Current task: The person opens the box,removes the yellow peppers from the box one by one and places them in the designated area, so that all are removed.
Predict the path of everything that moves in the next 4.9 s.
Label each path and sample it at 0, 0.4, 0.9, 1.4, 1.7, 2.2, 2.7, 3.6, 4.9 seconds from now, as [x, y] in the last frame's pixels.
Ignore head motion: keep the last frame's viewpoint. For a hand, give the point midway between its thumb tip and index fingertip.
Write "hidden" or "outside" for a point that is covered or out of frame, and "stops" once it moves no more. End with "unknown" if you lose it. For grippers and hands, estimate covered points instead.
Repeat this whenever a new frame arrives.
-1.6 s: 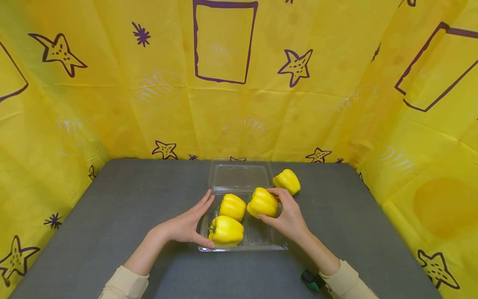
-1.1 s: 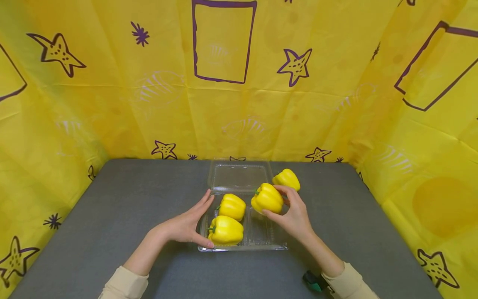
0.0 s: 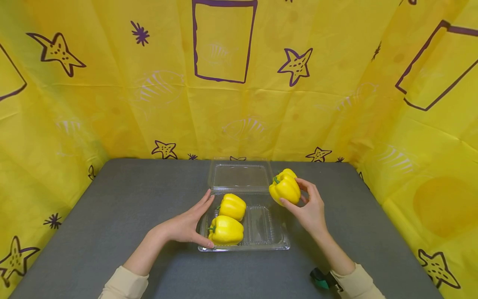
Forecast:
yellow bell pepper: [285, 190] [294, 186] [303, 183] [310, 180] [311, 178] [314, 176] [311, 177] stops
right hand: [287, 191] [296, 187] [306, 183] [312, 179] [313, 176] [316, 175] [314, 176] [311, 179] [315, 177]

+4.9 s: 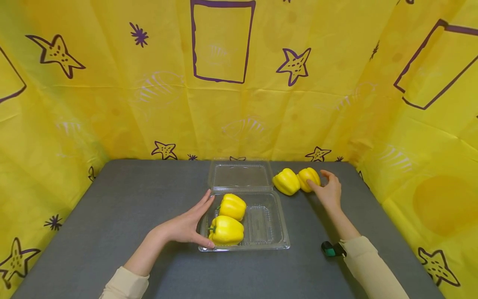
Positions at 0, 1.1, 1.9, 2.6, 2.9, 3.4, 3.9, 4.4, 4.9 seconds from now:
right hand: [315, 177] [295, 176] [275, 185] [255, 195] [248, 199] [239, 205] [235, 208] stops

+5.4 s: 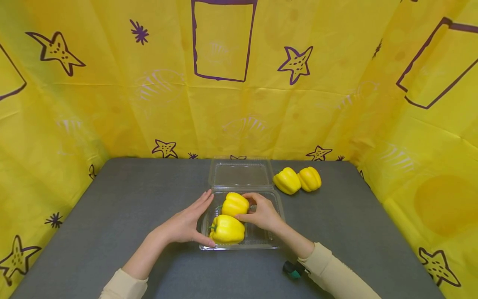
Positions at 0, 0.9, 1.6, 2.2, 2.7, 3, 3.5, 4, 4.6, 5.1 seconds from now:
yellow bell pepper: [235, 205] [239, 203] [245, 200] [253, 197] [261, 191] [268, 189] [279, 186] [288, 184] [301, 183] [311, 182]
right hand: [236, 209] [239, 207] [247, 204] [254, 201] [264, 195] [272, 194] [283, 191] [293, 190] [306, 188] [315, 187]

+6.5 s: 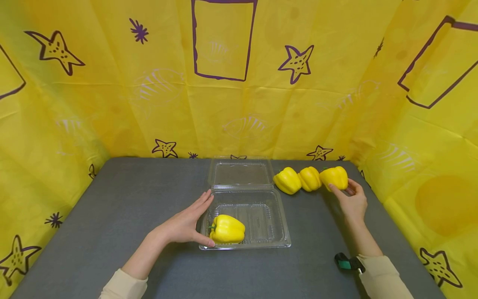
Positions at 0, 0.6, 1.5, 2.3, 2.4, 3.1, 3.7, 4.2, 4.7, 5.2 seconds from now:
right hand: [339, 181] [340, 181] [336, 181] [335, 181] [335, 181] [342, 178] [328, 173] [299, 177] [277, 189] [264, 196]

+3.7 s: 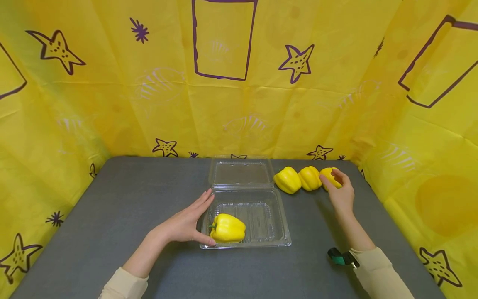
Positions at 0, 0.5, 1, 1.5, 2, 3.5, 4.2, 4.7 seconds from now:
right hand: [328, 172] [299, 177] [277, 188] [264, 195] [253, 203] [231, 224] [227, 229] [226, 230]

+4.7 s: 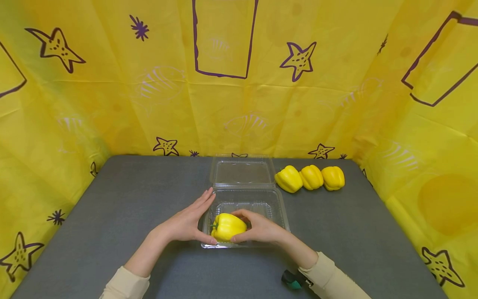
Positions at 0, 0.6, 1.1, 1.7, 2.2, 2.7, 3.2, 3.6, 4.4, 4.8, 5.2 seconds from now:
yellow bell pepper with green stem: [229, 227] [229, 227] [230, 224] [238, 213] [252, 206] [268, 199] [283, 192] [294, 189] [311, 186] [325, 184] [338, 181]
right hand: [227, 230] [228, 230] [229, 224] [240, 214] [255, 207] [271, 202] [288, 196] [299, 192] [317, 188] [330, 186] [343, 184]

